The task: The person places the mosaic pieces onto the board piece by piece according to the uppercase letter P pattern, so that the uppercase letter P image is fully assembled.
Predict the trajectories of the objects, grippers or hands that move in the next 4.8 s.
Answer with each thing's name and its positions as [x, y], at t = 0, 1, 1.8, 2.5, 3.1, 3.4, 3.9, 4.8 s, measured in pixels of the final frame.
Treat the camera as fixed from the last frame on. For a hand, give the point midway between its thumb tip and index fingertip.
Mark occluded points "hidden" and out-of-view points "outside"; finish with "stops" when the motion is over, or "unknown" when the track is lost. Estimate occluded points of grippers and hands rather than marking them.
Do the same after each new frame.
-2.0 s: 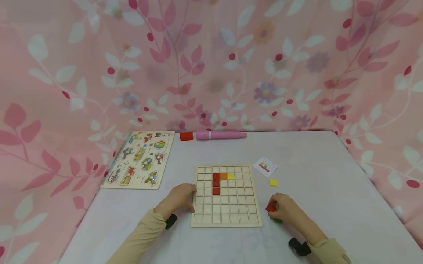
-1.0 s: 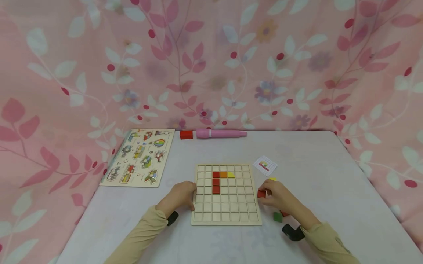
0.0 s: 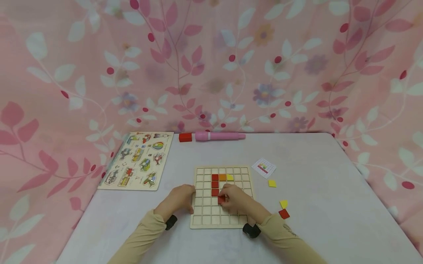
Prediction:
red square tile: [284, 214] [284, 214] [284, 214] [284, 214] [284, 214] [284, 213] [284, 214] [269, 203]
right hand: [218, 201] [212, 205] [216, 201] [263, 192] [279, 209] [280, 214] [282, 217] [266, 206]

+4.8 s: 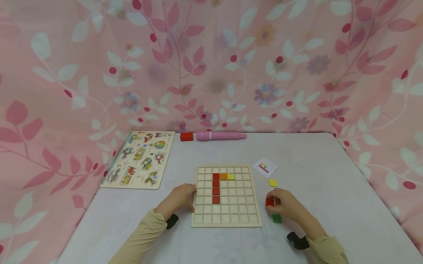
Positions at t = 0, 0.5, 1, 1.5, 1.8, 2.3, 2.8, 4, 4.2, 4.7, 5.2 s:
red square tile: [270, 202] [252, 196] [234, 197] [223, 204] [220, 208] [217, 209] stops
right hand: [266, 205] [247, 200] [230, 200] [220, 207] [217, 210] [212, 212] [211, 211] [261, 201] [268, 207] [276, 219] [274, 221]

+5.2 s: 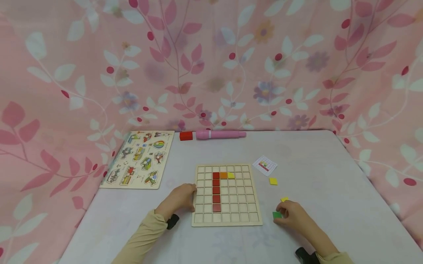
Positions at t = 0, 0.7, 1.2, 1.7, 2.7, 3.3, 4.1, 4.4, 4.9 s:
green square tile: [277, 215] [277, 214] [263, 197] [238, 192] [224, 190] stops
right hand: [275, 219] [276, 217] [260, 201] [235, 195] [221, 193] [231, 189] [278, 196] [283, 202] [284, 204]

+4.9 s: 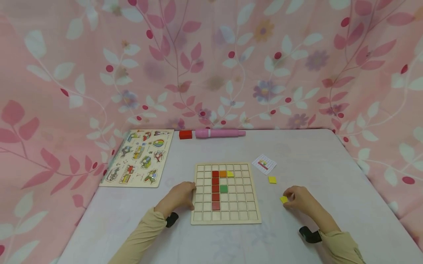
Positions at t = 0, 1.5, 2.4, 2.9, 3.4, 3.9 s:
yellow quarter-circle tile: [284, 199] [253, 186] [232, 187] stops
right hand: [283, 203] [250, 189] [230, 191] [230, 190] [245, 180] [268, 181]

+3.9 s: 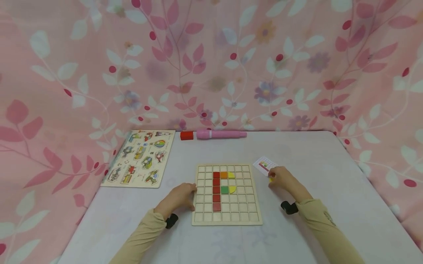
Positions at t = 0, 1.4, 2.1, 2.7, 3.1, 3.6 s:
yellow square tile: [272, 180] [260, 176] [233, 181] stops
right hand: [269, 182] [256, 178] [230, 182] stops

